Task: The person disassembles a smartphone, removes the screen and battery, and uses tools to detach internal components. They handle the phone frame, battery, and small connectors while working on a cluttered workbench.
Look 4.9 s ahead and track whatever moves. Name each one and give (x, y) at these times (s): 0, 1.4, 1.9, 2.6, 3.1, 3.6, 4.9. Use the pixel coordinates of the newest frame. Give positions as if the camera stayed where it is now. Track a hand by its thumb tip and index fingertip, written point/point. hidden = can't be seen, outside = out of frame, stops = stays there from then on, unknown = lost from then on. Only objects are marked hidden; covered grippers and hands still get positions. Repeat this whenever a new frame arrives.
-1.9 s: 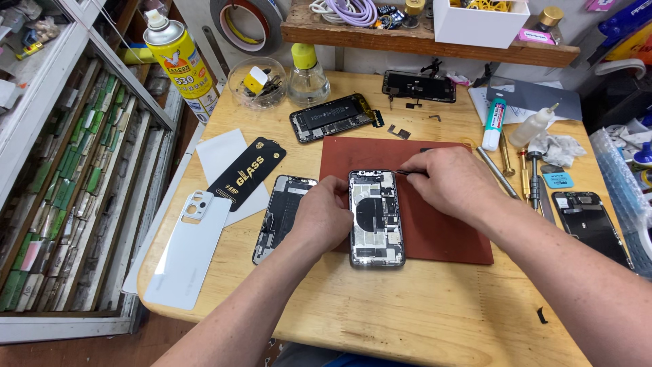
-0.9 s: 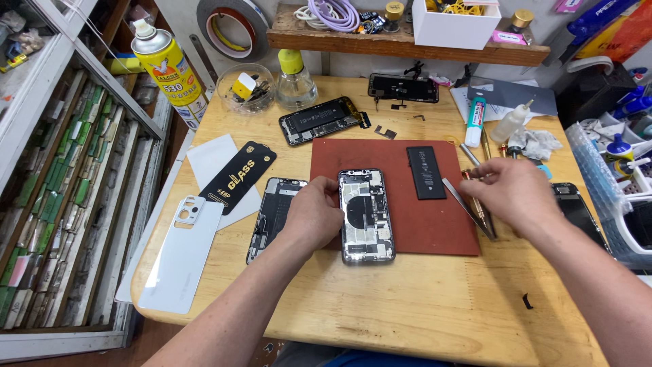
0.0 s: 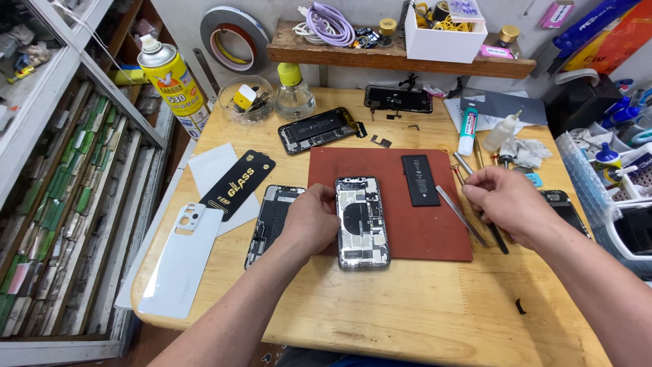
gold screwdriver with purple cap: hidden hidden (500, 222) (495, 207) (423, 160) (394, 173) (367, 173)
right hand: (461, 188)/(462, 190) (455, 213)/(463, 215) (517, 196)/(520, 191) (499, 216)/(508, 216) (430, 146)/(435, 135) (383, 172)/(389, 157) (369, 171)/(357, 163)

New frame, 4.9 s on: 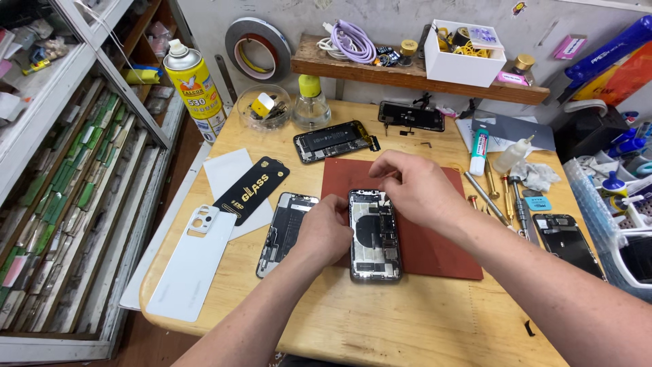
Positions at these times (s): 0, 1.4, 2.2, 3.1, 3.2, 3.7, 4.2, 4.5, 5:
black curved tweezers: (513, 241) (513, 241) hidden hidden hidden hidden (525, 228) (478, 207) (420, 211)
gold screwdriver with purple cap: (385, 183) (408, 175) (436, 177) (456, 208) (449, 213) (476, 225) (504, 238) (522, 246) (522, 246)
left hand: (351, 229)/(345, 209) (368, 204)/(361, 194) (334, 162)/(335, 156) (329, 169)/(333, 161) (328, 169)/(332, 162) (347, 185)/(344, 179) (353, 217)/(343, 210) (351, 217)/(342, 209) (346, 222)/(345, 209)
right hand: (388, 182)/(376, 173) (404, 178)/(402, 161) (432, 173)/(436, 172) (465, 213)/(465, 210) (457, 216)/(458, 212) (493, 233)/(496, 223) (498, 233)/(503, 228) (450, 208)/(445, 195) (404, 216)/(403, 208)

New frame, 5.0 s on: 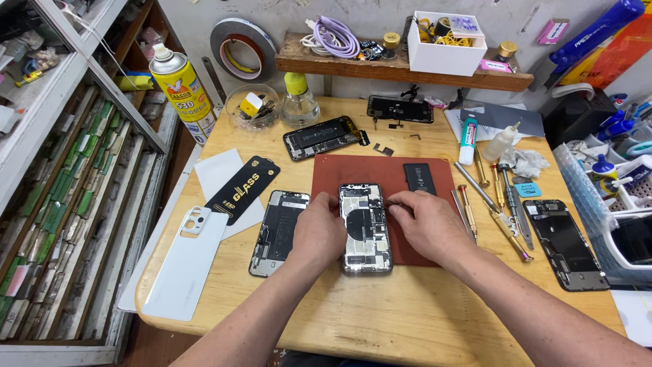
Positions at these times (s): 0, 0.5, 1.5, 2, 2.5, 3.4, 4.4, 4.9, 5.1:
opened phone frame with round black coil: (365, 228) (364, 230) (365, 228) (368, 229) (368, 229) (368, 229) (370, 227) (395, 209) (411, 211)
black curved tweezers: (392, 203) (390, 204) (390, 205) (410, 201) (411, 196) (412, 196) (407, 208) (451, 246) (451, 246)
small silver camera cover plate: (374, 192) (374, 192) (371, 191) (374, 192) (360, 180) (338, 161) (336, 162) hidden hidden
small rear camera module: hidden hidden hidden hidden hidden (374, 190) (374, 190) (400, 137) (419, 124)
left hand: (337, 218)/(336, 205) (336, 221)/(335, 207) (337, 220)/(335, 206) (359, 192)/(364, 178) (362, 192)/(369, 193) (331, 159)/(333, 155) (354, 211)/(359, 213) (356, 152)/(407, 165) (364, 138)/(425, 157)
right hand: (393, 210)/(392, 202) (391, 211)/(393, 204) (393, 214)/(390, 199) (407, 204)/(406, 194) (408, 201)/(408, 193) (409, 202)/(408, 194) (396, 232)/(389, 230) (416, 187)/(418, 163) (427, 174)/(431, 143)

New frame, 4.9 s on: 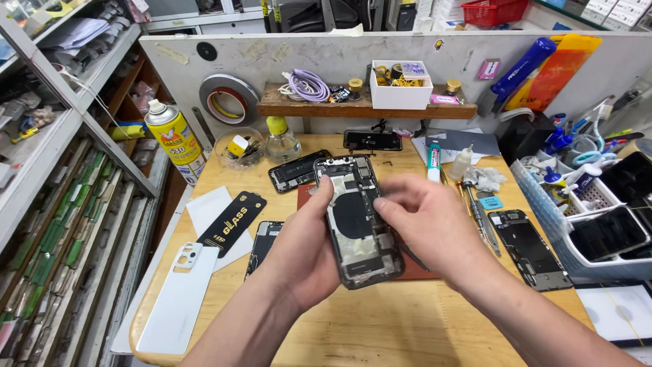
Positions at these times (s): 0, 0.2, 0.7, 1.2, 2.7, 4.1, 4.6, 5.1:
opened phone frame with round black coil: (358, 220) (364, 217) (367, 224) (367, 237) (341, 234) (374, 217) (351, 238) (354, 246)
flat metal pry tool: (437, 238) (437, 238) (437, 238) (437, 238) (437, 238) hidden (421, 141) (417, 146)
small rear camera module: (362, 163) (372, 151) (381, 156) (393, 170) (349, 182) hidden (363, 178) (371, 187)
left hand: (324, 177)/(367, 184) (326, 164)/(376, 175) (338, 167)/(374, 187) (351, 173)/(384, 191) (342, 192)/(351, 197) (374, 223)/(369, 203) (360, 193)/(365, 202) (367, 201)/(372, 205)
right hand: (378, 203)/(379, 184) (379, 189)/(381, 165) (391, 171)/(398, 167) (404, 163)/(406, 165) (435, 237)/(441, 234) (430, 235)/(429, 226) (416, 149)/(407, 145) (399, 156)/(392, 153)

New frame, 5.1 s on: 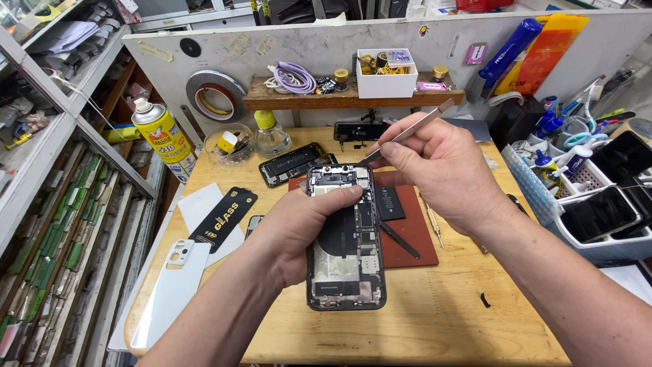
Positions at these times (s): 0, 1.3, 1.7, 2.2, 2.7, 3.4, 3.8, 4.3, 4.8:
opened phone frame with round black coil: (343, 236) (343, 243) (344, 250) (347, 243) (346, 245) (338, 240) (320, 245) (307, 229) (293, 221)
flat metal pry tool: (405, 134) (406, 142) (401, 152) (413, 146) (408, 147) (388, 163) (344, 182) (344, 151) (342, 153)
small rear camera module: (362, 177) (367, 184) (375, 197) (376, 186) (379, 191) (345, 188) (317, 192) (327, 168) (302, 171)
left hand: (356, 191)/(362, 195) (361, 204)/(364, 203) (366, 214)/(366, 211) (369, 207)/(370, 205) (370, 210)/(371, 208) (340, 203)/(336, 199) (320, 209)/(319, 208) (296, 206)/(298, 203) (286, 195)/(287, 191)
right hand: (387, 143)/(381, 141) (389, 154)/(385, 151) (392, 154)/(392, 165) (392, 161)/(387, 157) (396, 151)/(391, 157) (372, 176)/(374, 180) (327, 200)/(331, 203) (336, 171)/(343, 171) (337, 166)/(341, 171)

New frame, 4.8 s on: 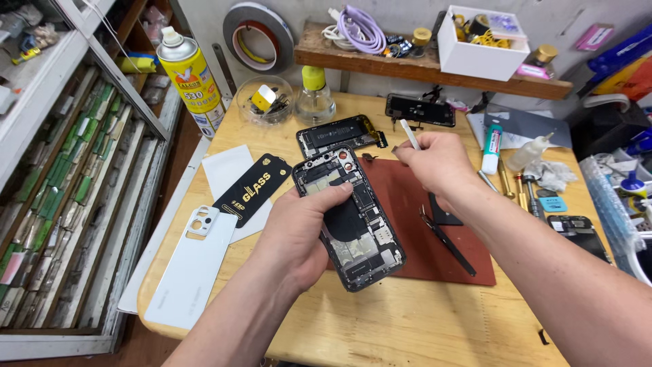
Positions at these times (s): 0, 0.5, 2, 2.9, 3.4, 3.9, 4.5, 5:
opened phone frame with round black coil: (348, 218) (403, 236) (432, 247) (443, 250) (426, 241) (423, 243) (418, 249) (434, 256)
flat metal pry tool: (411, 137) (460, 146) (594, 148) (556, 181) (518, 180) (501, 185) (512, 180) (512, 180)
left hand: (345, 186)/(344, 179) (399, 194)/(408, 177) (432, 209)/(432, 188) (444, 212)/(435, 192) (435, 201)/(432, 193) (435, 203)/(435, 193) (419, 199)/(424, 191) (414, 183)/(431, 192)
right hand: (397, 149)/(400, 156) (440, 167)/(433, 173) (611, 121)/(524, 142) (539, 169)/(514, 151) (510, 163)/(488, 155) (494, 169)/(482, 173) (520, 162)/(495, 164) (517, 160)/(490, 162)

